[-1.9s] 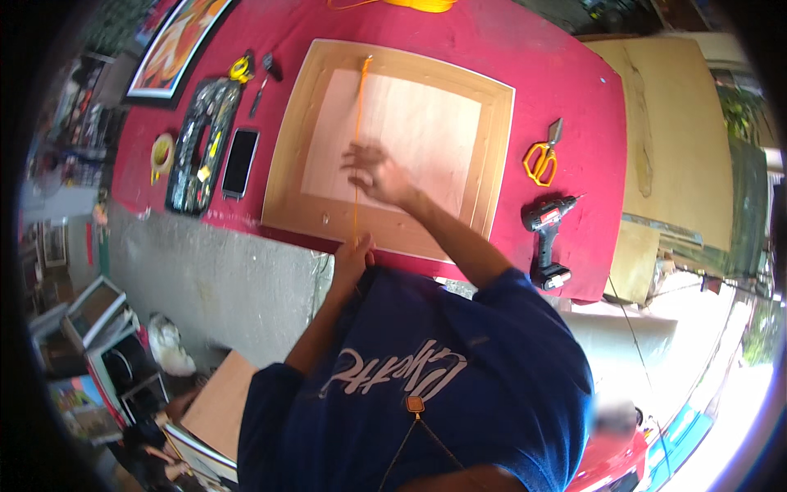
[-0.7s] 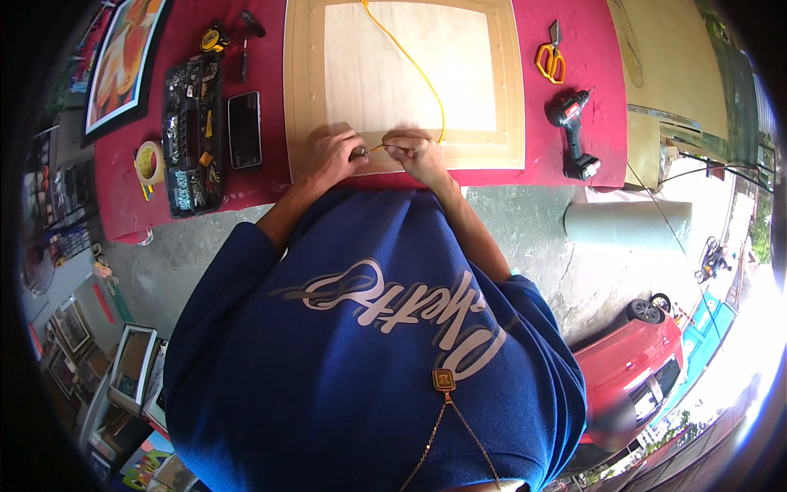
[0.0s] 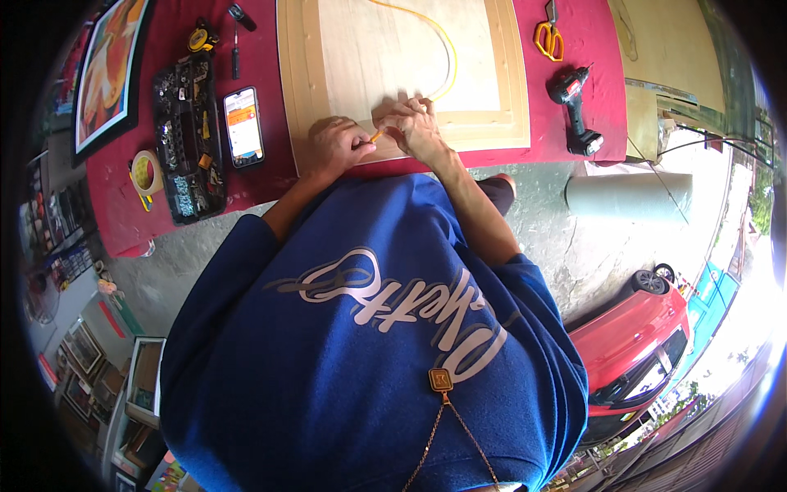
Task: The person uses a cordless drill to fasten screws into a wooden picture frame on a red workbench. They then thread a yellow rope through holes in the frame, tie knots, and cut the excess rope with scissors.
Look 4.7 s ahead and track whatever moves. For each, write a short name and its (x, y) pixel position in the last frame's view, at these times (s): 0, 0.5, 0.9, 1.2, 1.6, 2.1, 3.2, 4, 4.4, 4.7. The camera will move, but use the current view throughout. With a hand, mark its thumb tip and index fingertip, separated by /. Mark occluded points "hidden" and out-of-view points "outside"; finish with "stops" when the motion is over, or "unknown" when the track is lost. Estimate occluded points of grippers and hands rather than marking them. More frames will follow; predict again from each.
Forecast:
length of yellow rope: (453, 52) (444, 39) (440, 46) (433, 53) (432, 55) (432, 57) (283, 67) (293, 63) stops
left hand: (373, 147)/(364, 141) (377, 151)/(367, 144) (373, 147)/(364, 148) (378, 136)/(373, 145) (391, 92)/(379, 90) (379, 66)/(369, 58) (288, 55)/(277, 54) (295, 55)/(283, 54) (291, 54)/(275, 49) (296, 56)/(275, 46)
right hand: (387, 132)/(382, 129) (385, 138)/(377, 136) (387, 144)/(378, 138) (378, 144)/(377, 137) (373, 142)/(375, 136) stops

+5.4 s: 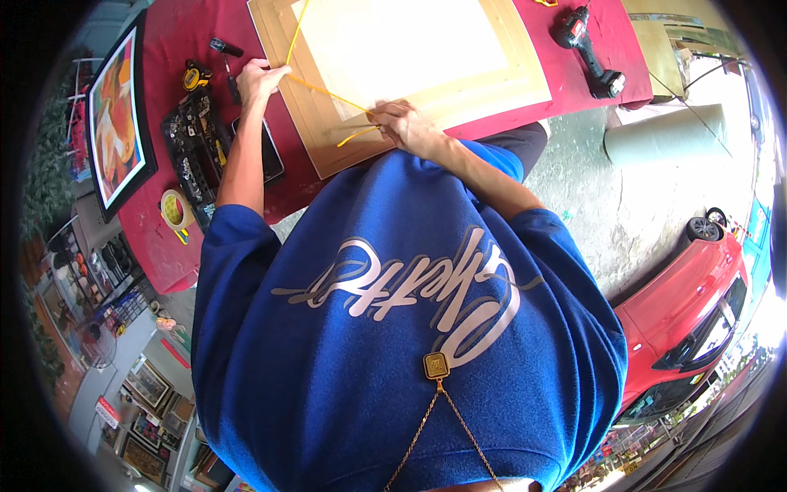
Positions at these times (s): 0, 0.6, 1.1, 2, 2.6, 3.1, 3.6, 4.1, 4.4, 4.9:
length of yellow rope: (290, 74) (291, 73) (289, 75) (289, 63) (323, 92) (327, 88) (329, 89) stops
left hand: (289, 68)/(267, 66) (291, 66)/(269, 69) (291, 68)/(274, 76) (286, 65)/(271, 53) (376, 124)/(370, 118) (385, 125)/(374, 122) (385, 131)/(377, 126) (380, 131)/(376, 125) (380, 129)/(375, 125) (387, 123)/(378, 124)
right hand: (382, 125)/(377, 121) (384, 126)/(380, 119) (380, 123)/(379, 118) (380, 122)/(380, 113) (381, 121)/(383, 114) (390, 104)/(391, 98) (395, 103)/(392, 100) (380, 119)/(378, 115) (391, 133)/(388, 122) (413, 146)/(418, 148)

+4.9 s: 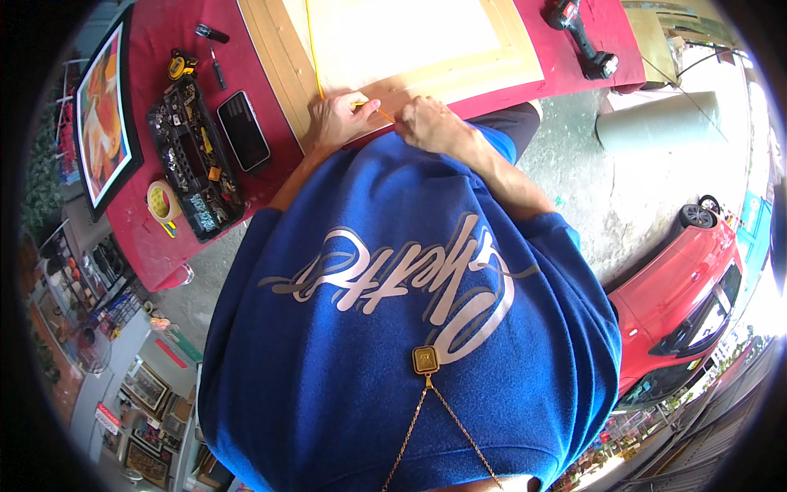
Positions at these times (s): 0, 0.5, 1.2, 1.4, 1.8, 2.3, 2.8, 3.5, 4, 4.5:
length of yellow rope: (317, 76) (309, 73) (296, 63) (296, 62) (295, 62) (315, 63) (299, 59) (303, 64) (297, 63) (310, 54)
left hand: (376, 104)/(367, 106) (358, 99)/(355, 106) (362, 107)/(369, 102) (363, 106)/(367, 103) (363, 106)/(364, 102) (368, 106)/(373, 97) (349, 90)/(356, 82) (354, 99)/(349, 97) (354, 105)/(354, 100) (353, 106)/(357, 104)
right hand: (403, 126)/(409, 129) (391, 96)/(390, 92) (383, 92)/(380, 95) (380, 99)/(381, 96) (378, 109)/(378, 106) (377, 106)/(372, 103) (366, 99)/(361, 100) (368, 105)/(361, 99) (366, 103)/(364, 86) (365, 103)/(363, 86)

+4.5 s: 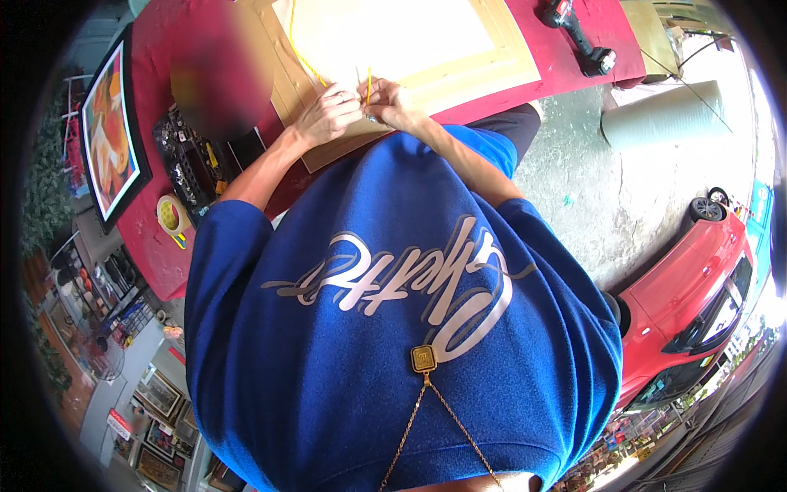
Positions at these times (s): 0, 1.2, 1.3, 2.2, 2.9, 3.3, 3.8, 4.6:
length of yellow rope: (307, 66) (293, 66) (288, 62) (290, 60) (302, 64) (297, 59) (302, 54) (304, 61)
left hand: (352, 116)/(356, 114) (356, 109)/(353, 107) (355, 111)/(352, 106) (358, 108)/(350, 102) (350, 101)/(350, 99) (349, 105)/(353, 97) (354, 105)/(358, 100) (358, 102)/(353, 97)
right hand: (365, 113)/(361, 95) (363, 107)/(362, 107) (362, 109)/(359, 107) (364, 103)/(364, 94) (362, 106)/(355, 92) (363, 103)/(358, 91) (363, 102)/(357, 93) (361, 95)/(365, 98)

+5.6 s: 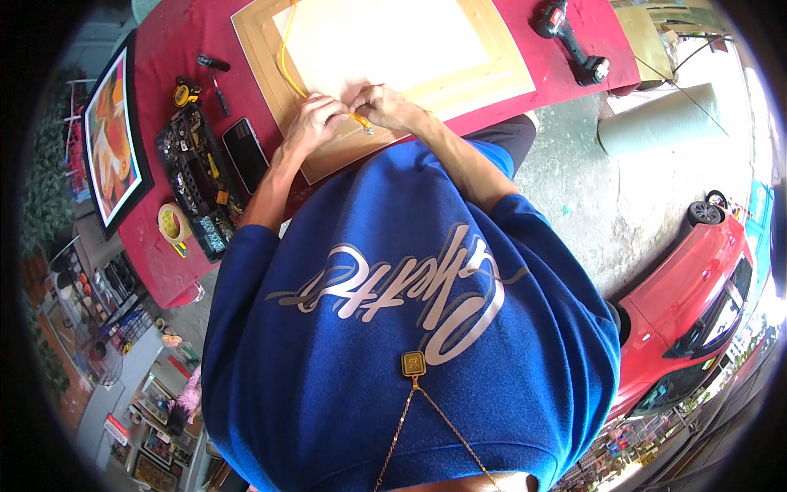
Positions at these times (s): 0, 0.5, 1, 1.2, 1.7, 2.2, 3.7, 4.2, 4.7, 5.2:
left hand: (347, 116)/(343, 111) (349, 114)/(344, 106) (345, 101)/(342, 102) (341, 113)/(341, 109) (343, 111)/(347, 107) (350, 111)/(349, 106) (337, 110)/(335, 110) (308, 99)/(301, 92) (284, 86)/(271, 92) (280, 84)/(267, 93)
right hand: (359, 111)/(351, 111) (358, 110)/(350, 97) (352, 116)/(350, 114) (353, 114)/(352, 114) (356, 113)/(354, 116) (357, 100)/(353, 96) (345, 122)/(343, 117) (336, 125)/(339, 121) (333, 118)/(338, 114) (333, 116)/(335, 112)

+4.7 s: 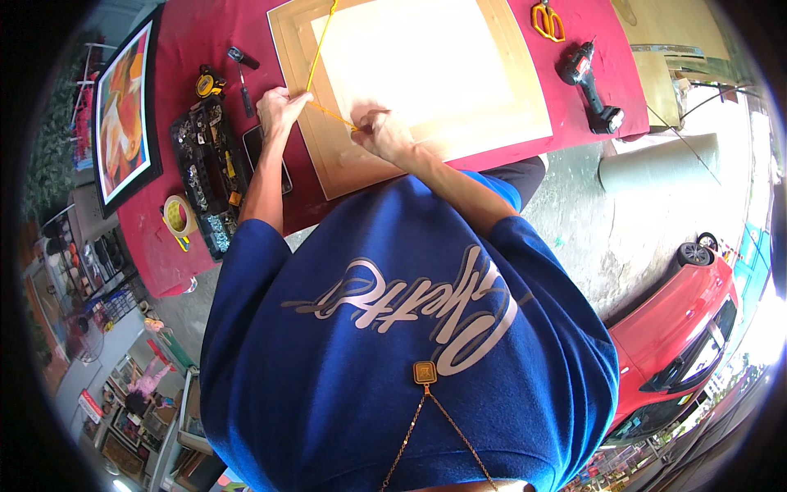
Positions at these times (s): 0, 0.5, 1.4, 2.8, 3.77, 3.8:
left hand: (310, 94)/(295, 98) (306, 91)/(291, 98) (312, 95)/(300, 101) (298, 87)/(287, 92) (430, 97)/(415, 81) (435, 103)/(421, 87)
right hand: (356, 136)/(362, 132) (357, 135)/(360, 130) (354, 132)/(347, 117) (415, 143)/(419, 139) (434, 292)/(434, 291) (434, 298)/(434, 296)

